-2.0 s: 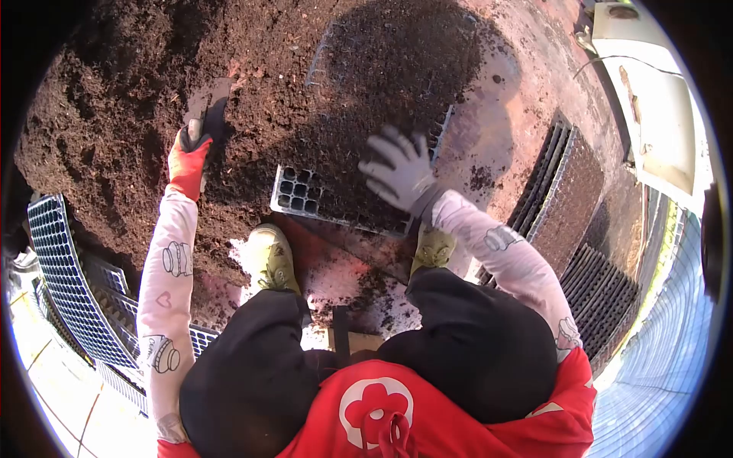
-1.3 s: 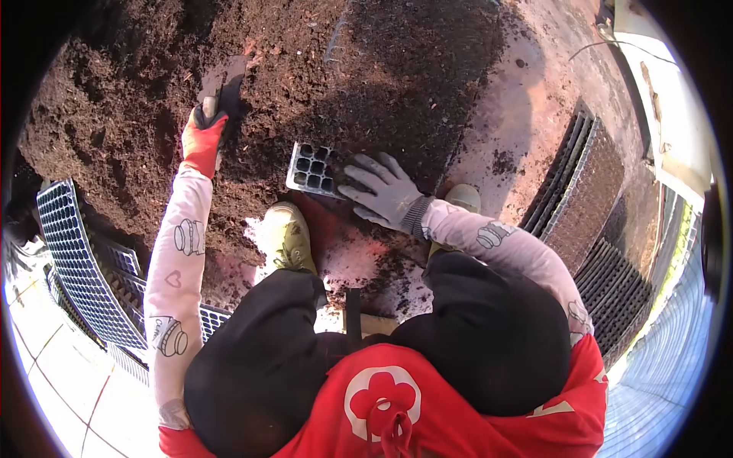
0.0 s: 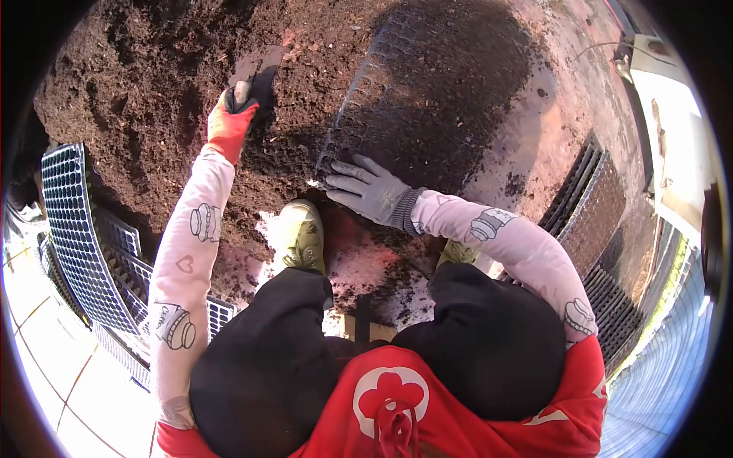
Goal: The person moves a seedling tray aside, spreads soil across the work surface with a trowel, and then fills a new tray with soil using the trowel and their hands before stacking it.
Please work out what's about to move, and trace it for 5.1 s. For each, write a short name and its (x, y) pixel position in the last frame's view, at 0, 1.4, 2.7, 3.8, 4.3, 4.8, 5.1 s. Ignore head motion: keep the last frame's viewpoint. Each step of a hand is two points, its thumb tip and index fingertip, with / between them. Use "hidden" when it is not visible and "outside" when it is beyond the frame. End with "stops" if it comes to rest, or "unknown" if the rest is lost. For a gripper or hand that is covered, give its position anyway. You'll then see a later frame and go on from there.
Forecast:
flat metal trowel with wooden handle: (251, 80) (464, 166) (559, 49) outside (475, 125) (488, 113) (486, 182)
black plastic seedling tray with soil: (412, 109) (412, 109) (420, 95) (410, 86) stops
left hand: (256, 102)/(243, 88) (399, 142)/(432, 136) (508, 45)/(503, 18) outside (413, 125)/(425, 102) (430, 115)/(433, 93) (429, 181)/(437, 162)
right hand: (354, 200)/(333, 189) (497, 159)/(486, 150) (488, 166)/(477, 162) (514, 171)/(505, 164) (487, 172)/(478, 164) (501, 177)/(488, 170) (501, 185)/(496, 171)

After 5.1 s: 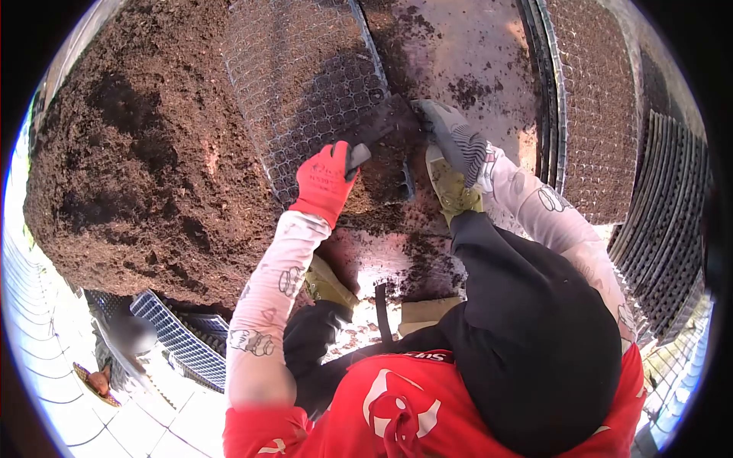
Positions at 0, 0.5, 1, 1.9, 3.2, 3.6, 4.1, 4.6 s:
flat metal trowel with wooden handle: (372, 140) (332, 166) (365, 172) (355, 90) (204, 165) (216, 201) stops
black plastic seedling tray with soil: (315, 92) (315, 92) (315, 92) (315, 92) (312, 90) (331, 106) stops
left hand: (354, 168)/(343, 150) (322, 203)/(311, 187) (347, 202)/(335, 184) (320, 109)/(327, 81) (208, 177)/(191, 178) (323, 157)/(318, 118) outside (231, 18)/(227, 21)
right hand: (426, 113)/(416, 102) (423, 117)/(410, 116) (430, 118)/(417, 113) (450, 89)/(437, 88) (393, 130)/(398, 115) (414, 174)/(411, 156) (417, 145)/(413, 132) (417, 143)/(411, 131)

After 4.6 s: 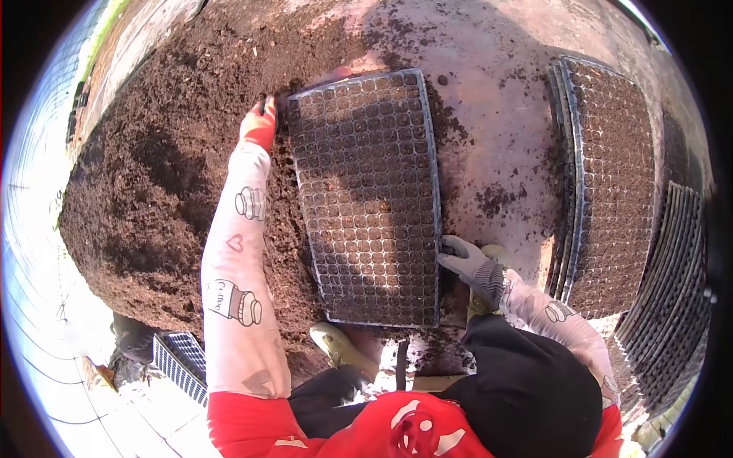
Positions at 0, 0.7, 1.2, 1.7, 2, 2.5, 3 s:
black plastic seedling tray with soil: (366, 197) (377, 197) (381, 198) (381, 199) (382, 207) (377, 213) (379, 194)
left hand: (276, 100)/(271, 101) (317, 273)/(306, 257) (315, 255)/(304, 242) (345, 330)/(320, 314) (360, 330)/(331, 325) (442, 351)/(430, 329) (315, 219)/(295, 212)
right hand: (440, 257)/(437, 240) (439, 259)/(439, 239) (441, 278)/(437, 261) (443, 280)/(437, 264) (439, 283)/(434, 267) (441, 283)/(437, 264) (441, 240)/(446, 210)

